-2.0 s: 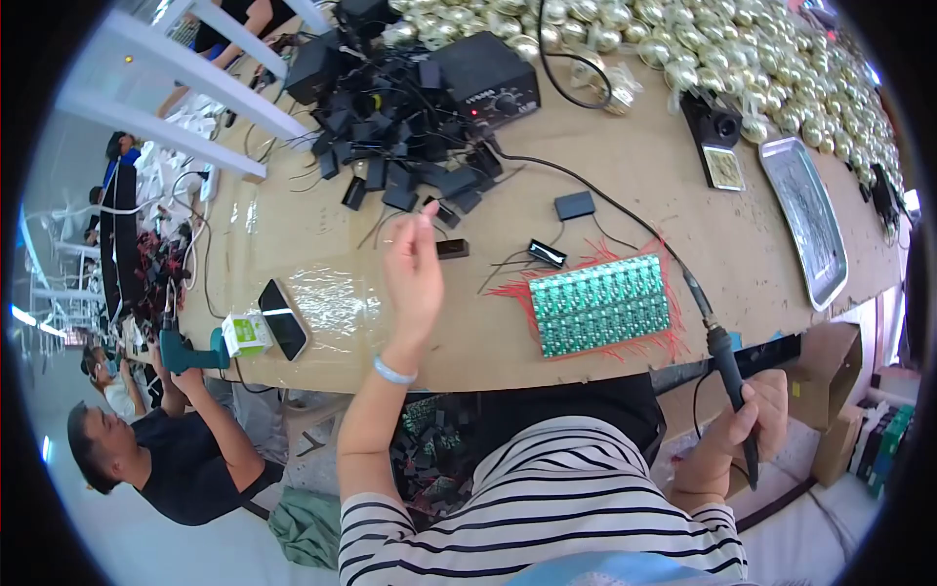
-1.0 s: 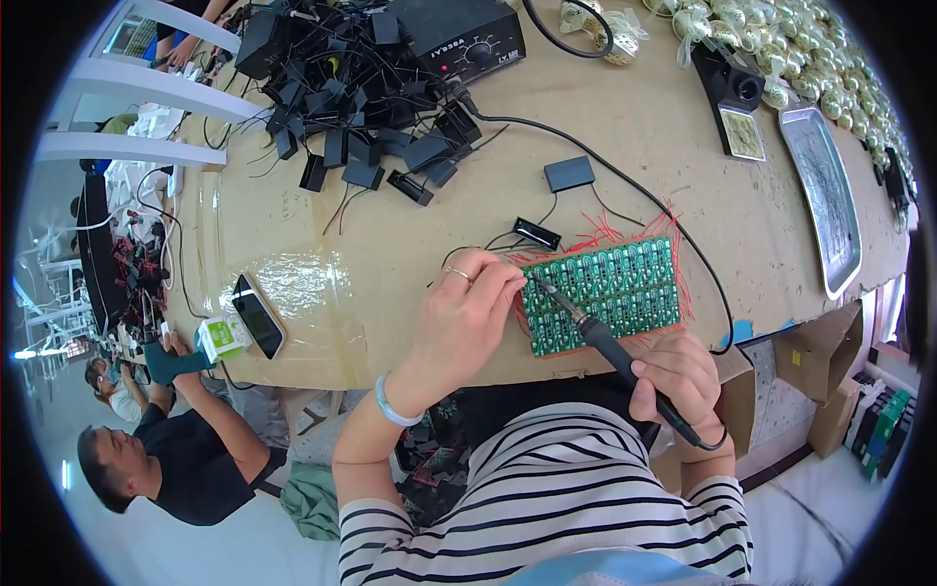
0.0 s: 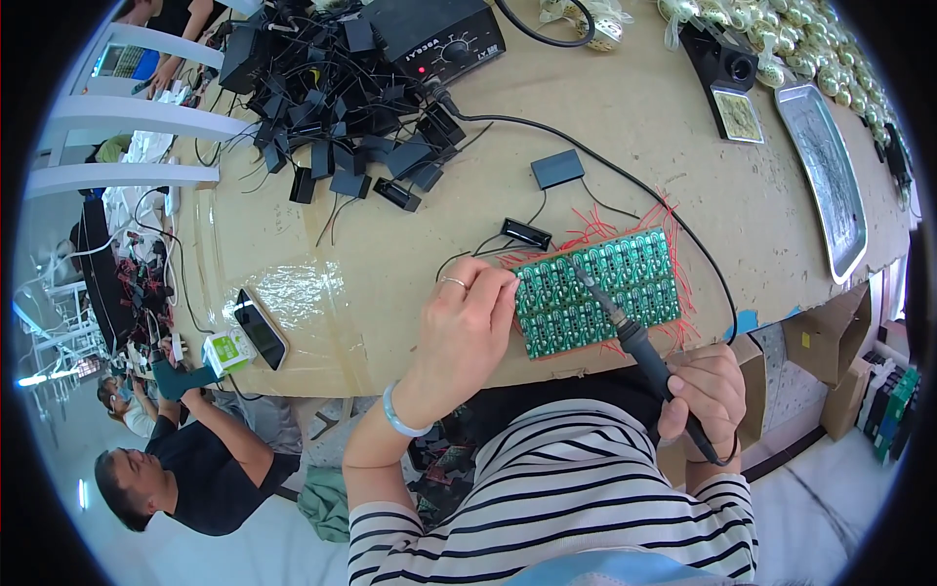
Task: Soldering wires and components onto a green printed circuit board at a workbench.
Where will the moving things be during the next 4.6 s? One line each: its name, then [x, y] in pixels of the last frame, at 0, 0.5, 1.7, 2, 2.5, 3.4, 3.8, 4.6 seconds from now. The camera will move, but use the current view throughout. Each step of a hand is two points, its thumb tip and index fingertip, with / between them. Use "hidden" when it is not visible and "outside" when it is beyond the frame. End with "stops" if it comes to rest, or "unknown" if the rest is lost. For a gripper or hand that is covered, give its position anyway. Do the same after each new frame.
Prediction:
soldering iron: [644, 355] [659, 355] [604, 375] [601, 379] [643, 374] [655, 376] [653, 369] [617, 354]
black battery holder with wires: [526, 234] [526, 234] [526, 234] [526, 234] [526, 234] [525, 235] [446, 259] hidden
left hand: [511, 288]/[507, 285] [477, 281]/[463, 262] [513, 308]/[513, 301] [513, 310]/[514, 303] [513, 311]/[514, 302] [470, 249]/[505, 237] [389, 226]/[431, 193] [499, 282]/[524, 267]
right hand: [662, 395]/[675, 378] [685, 396]/[692, 384] [631, 400]/[634, 392] [627, 407]/[630, 398] [648, 425]/[673, 398] [673, 414]/[684, 401] [675, 403]/[684, 393] [640, 374]/[644, 369]

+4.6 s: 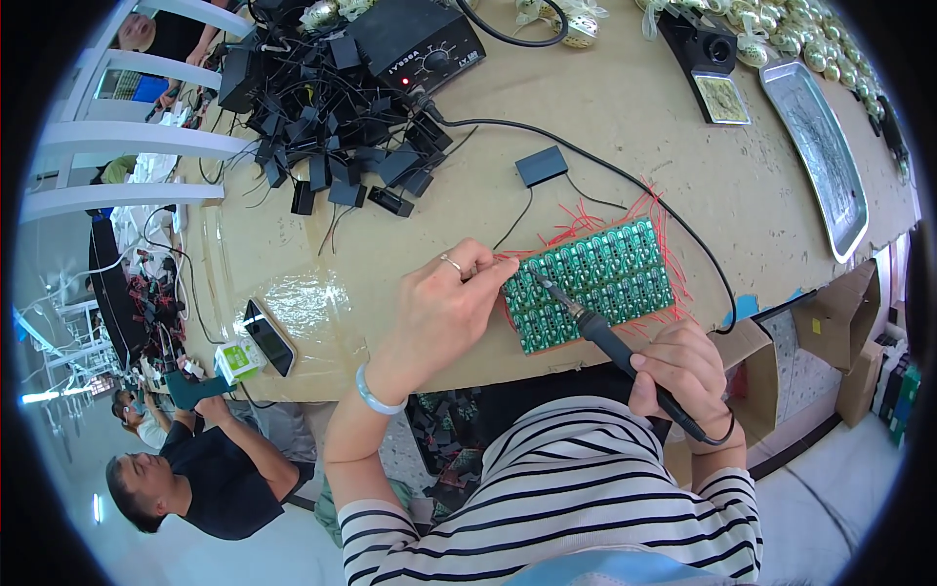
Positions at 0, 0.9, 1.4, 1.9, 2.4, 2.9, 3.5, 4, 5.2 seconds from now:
soldering iron: [611, 344] [637, 351] [647, 364] [629, 367] [620, 368] [605, 371] [655, 356] [679, 348] [672, 362]
bunch of black battery holders: [357, 142] [357, 142] [357, 142] [357, 142] [357, 142] [357, 142] [357, 142] [357, 142] [364, 231]
left hand: [492, 280]/[514, 263] [500, 280]/[507, 267] [478, 277]/[483, 252] [466, 283]/[490, 270] [511, 301]/[523, 267] [517, 301]/[516, 267] [516, 298]/[521, 268] [392, 163]/[358, 136] [249, 193]/[279, 145]
right hand: [635, 364]/[637, 359] [658, 390]/[667, 377] [666, 401]/[676, 389] [651, 399]/[661, 388] [646, 392]/[648, 383] [616, 414]/[632, 397] [674, 397]/[684, 383] [698, 386]/[705, 376] [698, 391]/[703, 382]

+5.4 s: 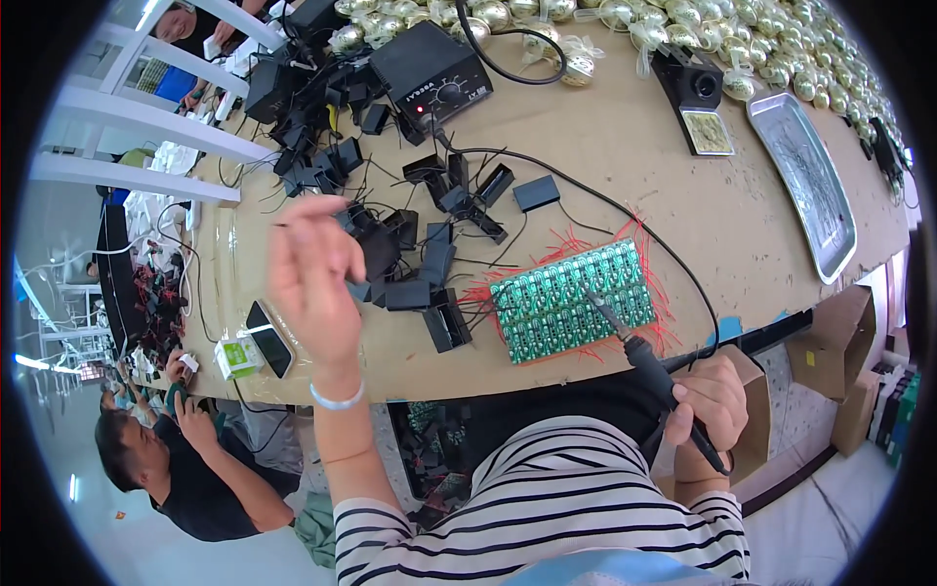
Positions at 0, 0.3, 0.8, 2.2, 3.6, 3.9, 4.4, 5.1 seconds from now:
soldering iron: [650, 369] [630, 362] [609, 348] [663, 355] [609, 374] [609, 374] [643, 369] [655, 368]
black battery holder with wires: hidden hidden hidden [456, 285] [469, 277] stops
left hand: [319, 235]/[357, 197] [495, 299]/[522, 273] [515, 289]/[518, 285] [418, 304]/[423, 281] [511, 326]/[520, 308] [512, 325]/[520, 308] [512, 323]/[519, 308] [450, 234]/[429, 217]
right hand: [675, 394]/[681, 387] [656, 382]/[662, 377] [634, 365]/[639, 361] [687, 398]/[694, 384] [633, 399]/[637, 389] [634, 398]/[637, 389] [662, 405]/[672, 387] [679, 403]/[687, 389]

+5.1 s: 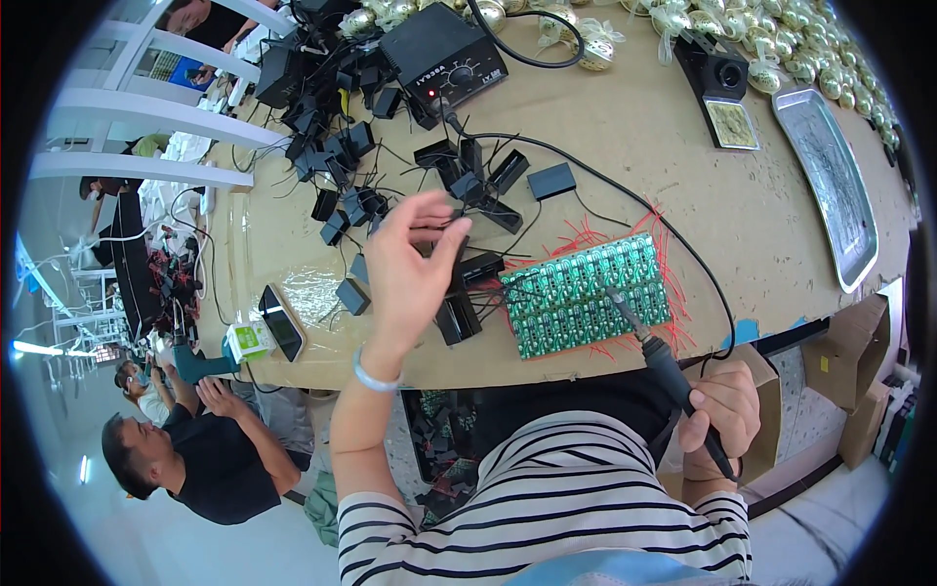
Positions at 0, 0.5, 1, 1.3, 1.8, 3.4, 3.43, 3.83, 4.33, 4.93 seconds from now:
soldering iron: [666, 369] [654, 359] [633, 344] [625, 345] [659, 352] [648, 365] [648, 365] [644, 363] [647, 359] [631, 346]
left hand: [463, 220]/[443, 203] [478, 246]/[513, 220] [530, 279]/[538, 267] [536, 279]/[540, 269] [540, 278]/[540, 271] [539, 285]/[533, 265] [539, 283]/[532, 266] [531, 250]/[504, 210] [524, 271]/[523, 261] [534, 285]/[524, 286]
right hand: [688, 408]/[698, 394] [680, 388]/[687, 380] [658, 365]/[663, 361] [649, 366]/[652, 362] [678, 391]/[688, 379] [671, 397]/[677, 388] [671, 396]/[676, 387] [667, 390]/[674, 383] [674, 388]/[679, 380] [652, 367]/[655, 362]

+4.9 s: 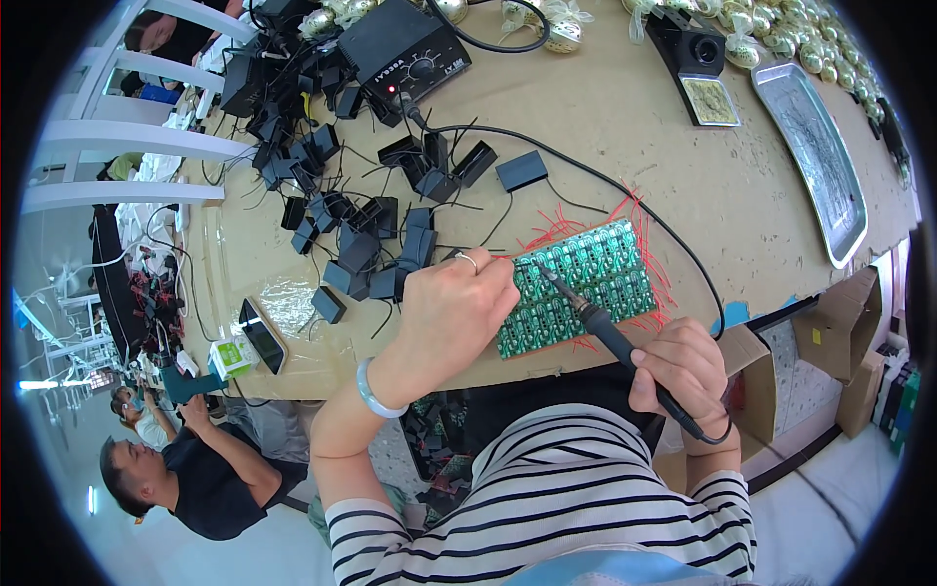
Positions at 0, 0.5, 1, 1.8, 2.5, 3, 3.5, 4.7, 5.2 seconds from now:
soldering iron: [613, 340] [627, 352] [644, 351] [624, 363] [618, 366] [647, 364] [657, 360] [651, 341] [626, 337]
left hand: [508, 282]/[498, 285] [509, 285]/[496, 285] [506, 284]/[495, 284] [514, 297]/[542, 262] [521, 287]/[533, 265] [520, 287]/[532, 264] [464, 215]/[438, 171] [506, 256]/[531, 235] [510, 256]/[519, 248]
right hand: [637, 360]/[641, 356] [644, 399]/[652, 385] [663, 392]/[674, 378] [649, 391]/[653, 382] [643, 392]/[646, 382] [671, 394]/[677, 384] [688, 398]/[690, 388] [676, 368]/[681, 363] [644, 356]/[650, 354]

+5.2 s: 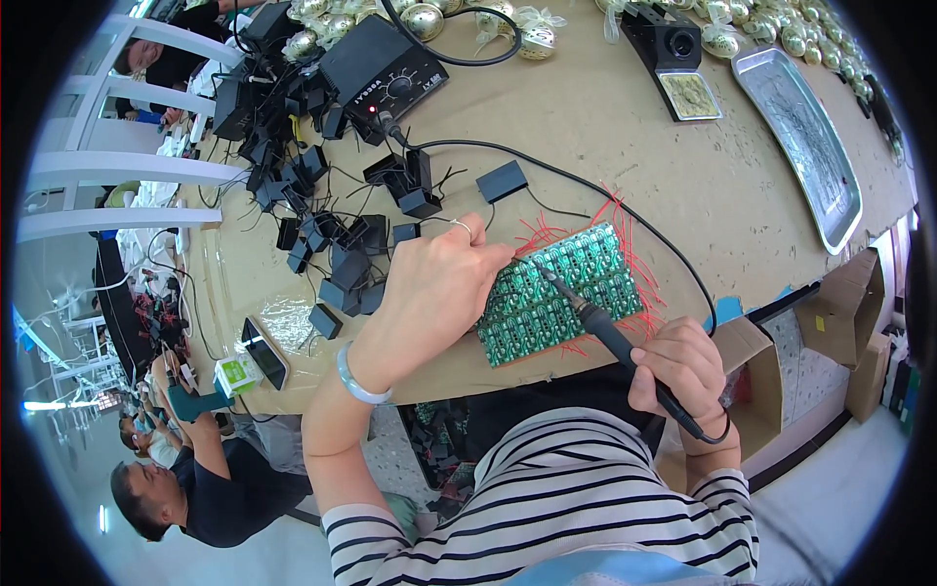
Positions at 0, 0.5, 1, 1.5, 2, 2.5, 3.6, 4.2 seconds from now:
soldering iron: [613, 340] [603, 348] [633, 347] [636, 353] [629, 360] [622, 366] [631, 364] [615, 367]
black battery holder with wires: [455, 178] [455, 178] [455, 178] [455, 178] [455, 178] [435, 259] [437, 273] [439, 272]
left hand: [496, 266]/[504, 257] [501, 267]/[500, 262] [499, 268]/[497, 264] [491, 285]/[494, 265] [449, 303]/[470, 292] [518, 300]/[531, 284] [501, 300]/[539, 271] [523, 296]/[523, 286]
right hand: [634, 358]/[638, 355] [627, 376]/[631, 370] [657, 378]/[662, 369] [662, 384]/[664, 375] [654, 393]/[660, 382] [648, 391]/[650, 383] [656, 391]/[660, 382] [640, 389]/[641, 383]

